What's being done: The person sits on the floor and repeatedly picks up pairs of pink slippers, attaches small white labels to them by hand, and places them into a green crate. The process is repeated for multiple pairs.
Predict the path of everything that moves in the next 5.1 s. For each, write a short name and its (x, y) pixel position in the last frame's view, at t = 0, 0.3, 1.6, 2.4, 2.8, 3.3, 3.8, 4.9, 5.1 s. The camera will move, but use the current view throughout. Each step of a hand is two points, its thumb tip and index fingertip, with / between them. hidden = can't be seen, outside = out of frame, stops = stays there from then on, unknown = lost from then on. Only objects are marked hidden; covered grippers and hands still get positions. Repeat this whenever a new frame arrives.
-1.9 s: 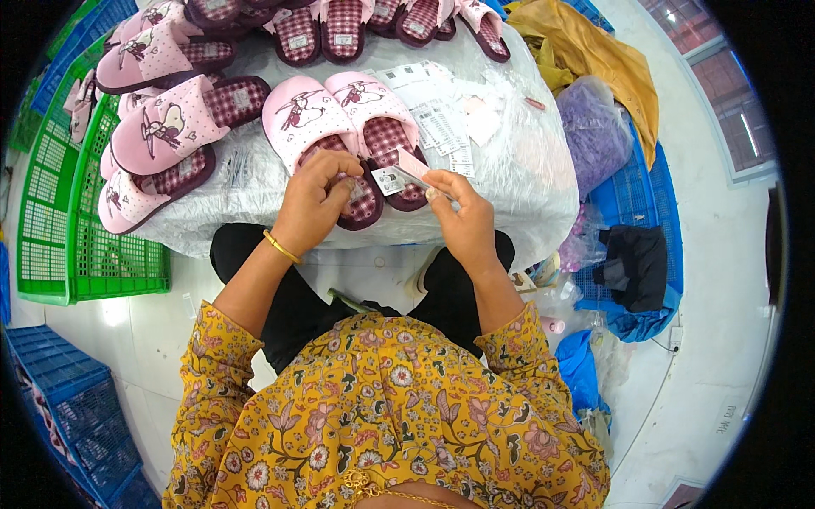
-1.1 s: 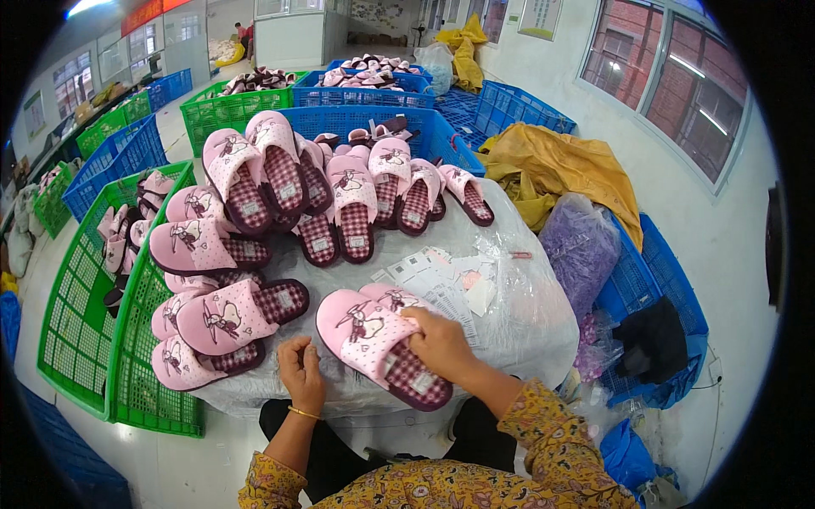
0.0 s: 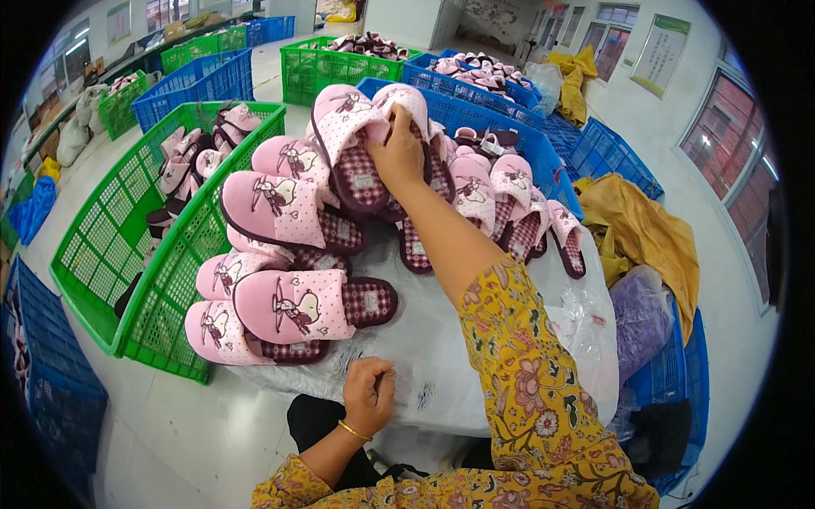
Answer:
pair of pink slippers: (376, 146) (383, 151) (435, 362) stops
pink paper tag: hidden hidden hidden hidden (485, 404) (519, 406) (571, 368) (580, 405) (571, 411)
left hand: (389, 373)/(390, 366) (384, 368)/(384, 360) (360, 352)/(355, 333) (384, 362)/(376, 343) (467, 369)/(473, 373) (539, 384)/(532, 380) (576, 353)/(573, 354) (583, 393)/(584, 390) (572, 400)/(575, 396)
right hand: (374, 138)/(398, 109) (402, 133)/(426, 120) (480, 344)/(483, 330) (506, 334)/(512, 330) (499, 418)/(505, 417) outside (544, 415)/(547, 409) (581, 436)/(585, 421) (575, 442)/(584, 428)

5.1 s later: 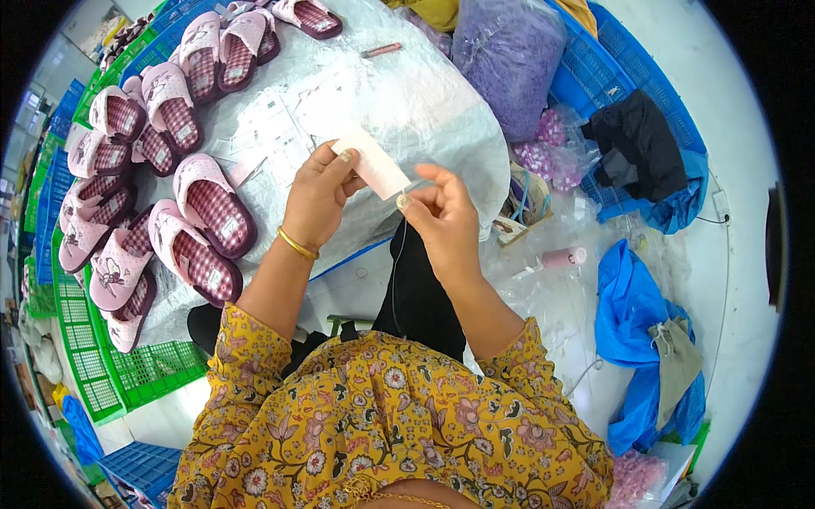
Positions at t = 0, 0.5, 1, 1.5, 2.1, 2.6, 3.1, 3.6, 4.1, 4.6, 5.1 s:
pink paper tag: (373, 164) (379, 181) (380, 188) (369, 229) (365, 258) hidden hidden hidden hidden hidden hidden
white barcode label: hidden hidden hidden (275, 133) (275, 133) (275, 133) (270, 138) (308, 232) (296, 268) (303, 283) (312, 261)
thin plastic tag string: (397, 261) (395, 259) (392, 259) (398, 269) (359, 222) (361, 234) (358, 231) hidden hidden hidden hidden
left hand: (351, 152)/(362, 144) (371, 190)/(382, 181) (370, 199)/(379, 188) (364, 217)/(373, 217) (350, 218)/(349, 218) (309, 165)/(294, 150) (294, 174)/(290, 170) (298, 261)/(287, 246) (313, 269)/(312, 265) (313, 260)/(311, 257) (312, 264)/(307, 260)
right hand: (404, 200)/(418, 173) (382, 195)/(392, 169) (385, 199)/(389, 178) (381, 219)/(385, 206) (357, 228)/(362, 213) (361, 227)/(364, 213) (358, 224)/(359, 214) (324, 218)/(324, 213) (320, 256)/(317, 249) (330, 257)/(332, 245) (331, 267)/(333, 247)

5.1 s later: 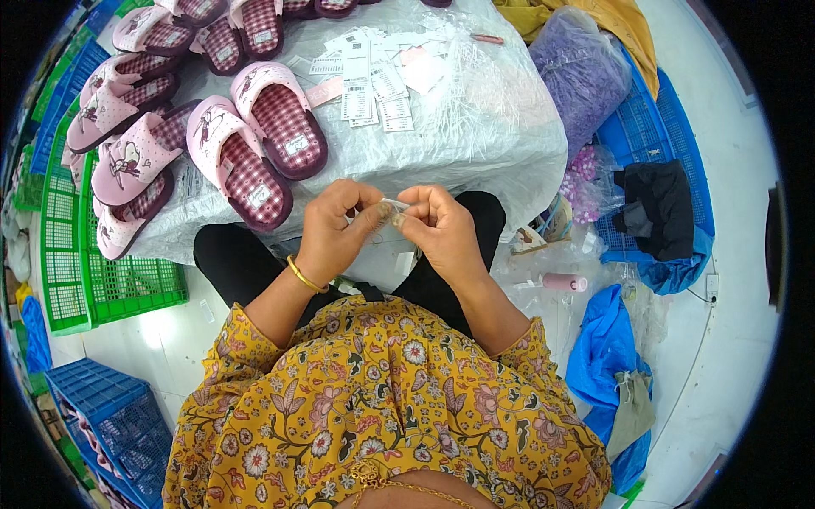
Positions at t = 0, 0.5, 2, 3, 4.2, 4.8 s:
white barcode label: (393, 206) (393, 228) (405, 211) (392, 180) hidden hidden
white printed label: hidden hidden (304, 60) (396, 104) (391, 210) (406, 219)
left hand: (380, 210)/(376, 205) (388, 224)/(384, 230) (278, 46)/(278, 40) (371, 135)/(372, 126) (387, 182)/(387, 183) (393, 130)/(395, 119)
right hand: (399, 219)/(403, 200) (397, 234)/(398, 223) (424, 217)/(427, 213) (391, 161)/(394, 140) (394, 196)/(401, 185) (405, 183)/(406, 176)

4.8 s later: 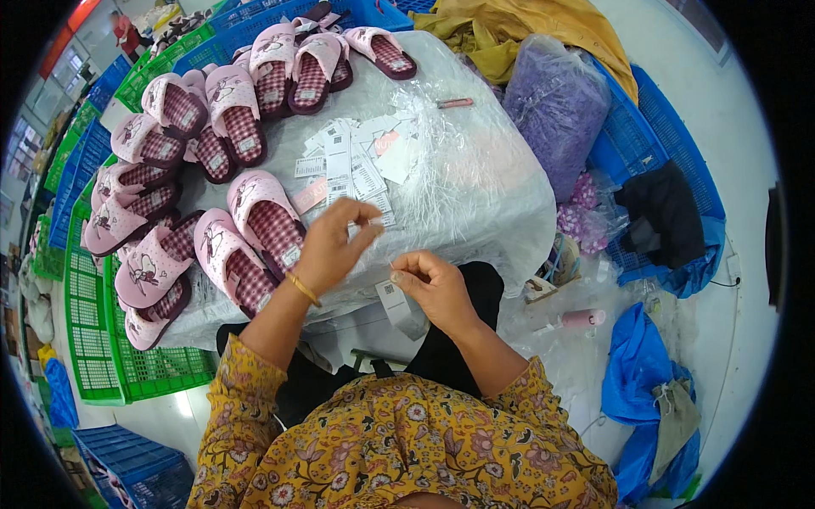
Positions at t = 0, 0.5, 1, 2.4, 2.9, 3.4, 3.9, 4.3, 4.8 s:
white printed label: (400, 309) (394, 298) (393, 298) (412, 297) (412, 302) (406, 312) (379, 329) (314, 327) (297, 312)
small white QR tag: hidden hidden (380, 160) (368, 160) (391, 231) (392, 261) (364, 295) hidden hidden
left hand: (375, 229)/(375, 218) (382, 187)/(382, 158) (383, 170)/(379, 150) (362, 156)/(365, 153) (379, 229)/(385, 220) (384, 260)/(391, 259) (363, 283)/(358, 282) (275, 253)/(271, 239) (260, 240)/(261, 233)
right hand: (394, 277)/(394, 269) (408, 279)/(407, 273) (410, 277)/(409, 272) (419, 258)/(422, 246) (404, 247)/(408, 226) (403, 268)/(403, 261) (374, 291)/(377, 276) (306, 265)/(309, 260) (282, 247)/(286, 229)

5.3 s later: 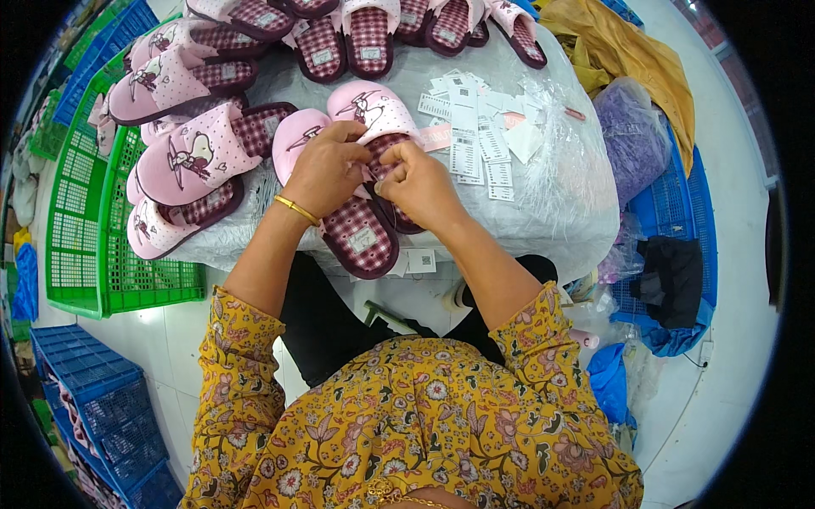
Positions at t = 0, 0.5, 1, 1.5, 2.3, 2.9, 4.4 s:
left hand: (357, 168)/(367, 158) (356, 165)/(370, 157) (359, 167)/(369, 161) (361, 162)/(368, 159) (355, 145)/(358, 136) (344, 188)/(354, 171) (354, 175)/(359, 163)
right hand: (381, 187)/(387, 168) (380, 183)/(383, 164) (382, 187)/(383, 162) (375, 177)/(383, 161) (376, 151)/(373, 144) (376, 195)/(375, 171) (365, 179)/(378, 166)

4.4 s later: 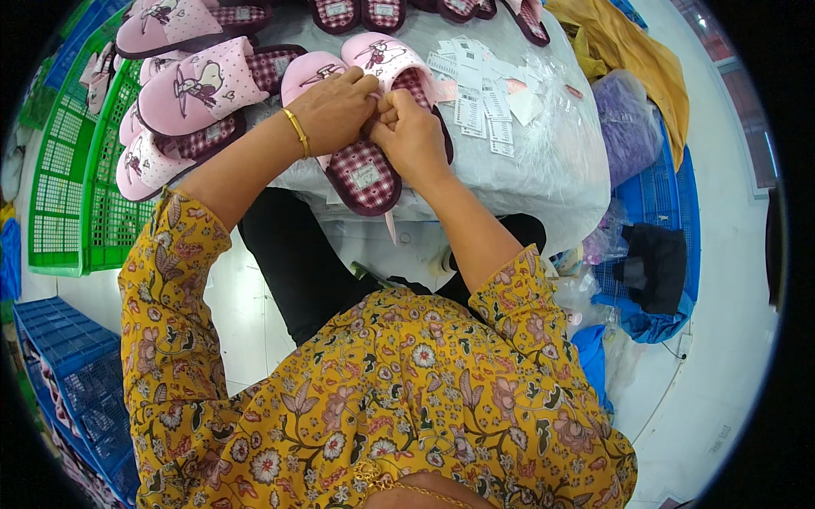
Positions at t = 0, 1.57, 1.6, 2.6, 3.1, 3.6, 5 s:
pink paper tag: (391, 227) (447, 170) (450, 160) (401, 137) (396, 136) (391, 146) (373, 145)
white barcode label: hidden (463, 174) (467, 168) (409, 158) (407, 156) (409, 154) (390, 166)
left hand: (359, 118)/(365, 108) (364, 119)/(369, 108) (367, 122)/(373, 112) (383, 127)/(389, 121) (387, 122)/(391, 119) (398, 120)/(400, 114) (309, 101)/(306, 104)
right hand: (371, 123)/(384, 111) (448, 154)/(451, 145) (449, 142)/(451, 133) (427, 130)/(430, 126) (423, 124)/(431, 119) (415, 118)/(426, 108) (372, 113)/(383, 84)

